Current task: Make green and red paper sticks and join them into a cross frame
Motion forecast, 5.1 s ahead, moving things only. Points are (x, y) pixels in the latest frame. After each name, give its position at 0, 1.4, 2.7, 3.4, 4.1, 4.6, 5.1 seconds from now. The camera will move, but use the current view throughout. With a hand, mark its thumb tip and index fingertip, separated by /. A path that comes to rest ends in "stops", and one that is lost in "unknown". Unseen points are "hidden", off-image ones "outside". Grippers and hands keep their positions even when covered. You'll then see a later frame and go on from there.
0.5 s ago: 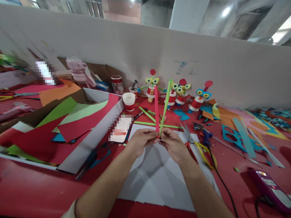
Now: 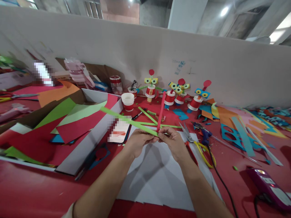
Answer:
red paper strip: (161, 112) (162, 108) (165, 109) (165, 109) (169, 106) (160, 106) (162, 105)
left hand: (158, 136)/(158, 133) (158, 132)/(153, 125) (160, 131)/(156, 135) (161, 131)/(159, 135) (160, 132)/(158, 134) (158, 133)/(154, 133) (157, 134)/(154, 132)
right hand: (158, 133)/(159, 133) (156, 133)/(157, 140) (158, 132)/(159, 139) (161, 132)/(161, 134) stops

